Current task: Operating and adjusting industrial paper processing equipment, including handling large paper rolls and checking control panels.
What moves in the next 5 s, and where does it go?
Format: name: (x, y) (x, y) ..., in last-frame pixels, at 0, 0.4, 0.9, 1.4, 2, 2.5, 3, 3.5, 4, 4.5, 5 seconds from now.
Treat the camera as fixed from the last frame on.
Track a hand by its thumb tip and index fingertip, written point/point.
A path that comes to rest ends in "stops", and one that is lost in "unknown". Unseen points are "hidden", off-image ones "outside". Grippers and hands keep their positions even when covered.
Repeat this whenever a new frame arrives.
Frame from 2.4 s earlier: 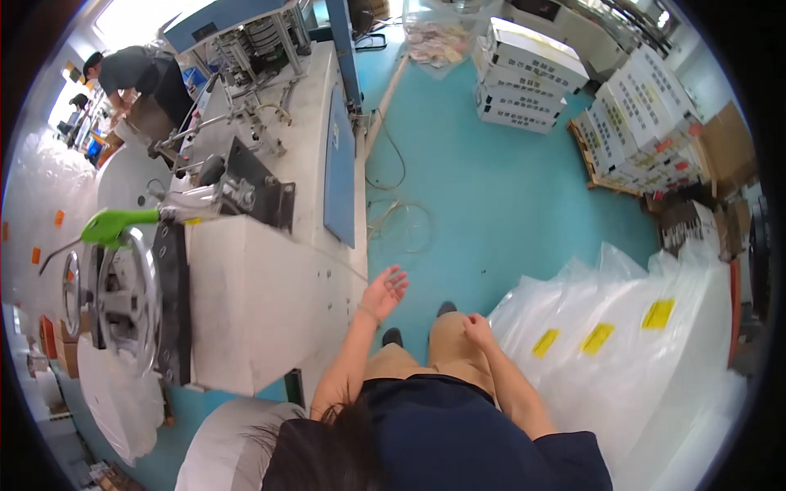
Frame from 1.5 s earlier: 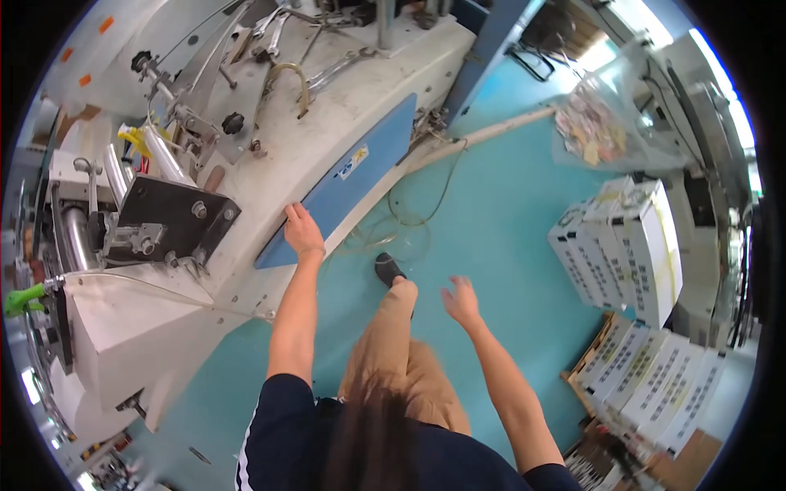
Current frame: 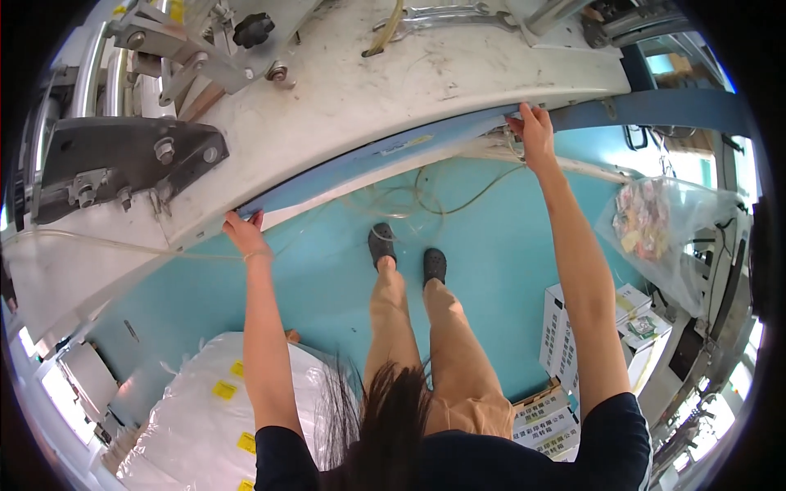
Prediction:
blue metal access panel: (375, 157) (363, 149) (367, 158) (377, 195) (384, 223) (387, 243) (388, 222) (388, 226) (383, 234) (377, 234) (376, 237)
left hand: (227, 211)/(232, 208) (226, 214)/(230, 212) (230, 239)/(231, 242) (265, 252)/(265, 250) (302, 267)/(305, 267) (312, 274)/(313, 277) (290, 242)/(299, 246) stops
right hand: (527, 103)/(522, 106) (528, 107)/(525, 108) (531, 129)/(534, 132) (509, 174)/(512, 176) (498, 202)/(497, 202) (500, 220)/(499, 222) (425, 149)/(426, 134) (427, 102)/(431, 90) (437, 98)/(442, 88) (434, 100)/(446, 94) (418, 158)/(429, 152)

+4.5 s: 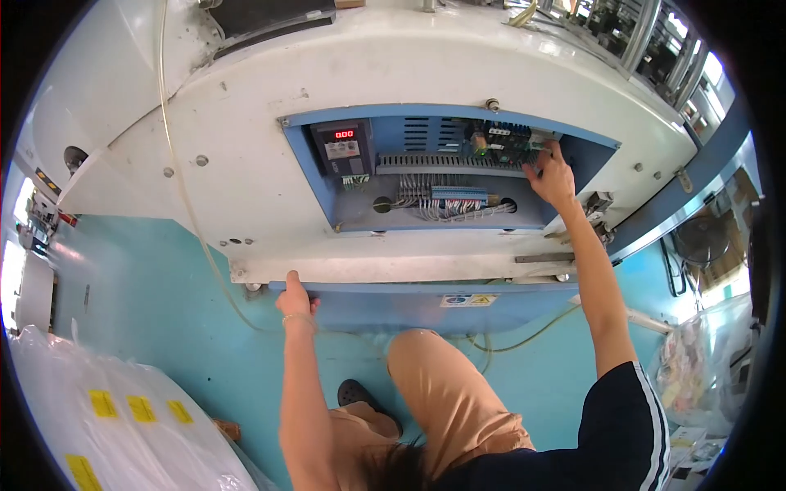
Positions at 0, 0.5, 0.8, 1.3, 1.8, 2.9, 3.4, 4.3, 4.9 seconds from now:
right hand: (532, 165)/(544, 163) (490, 250)/(502, 250) (452, 252)/(457, 247) (450, 266)/(456, 265) (452, 261)/(464, 263) stops

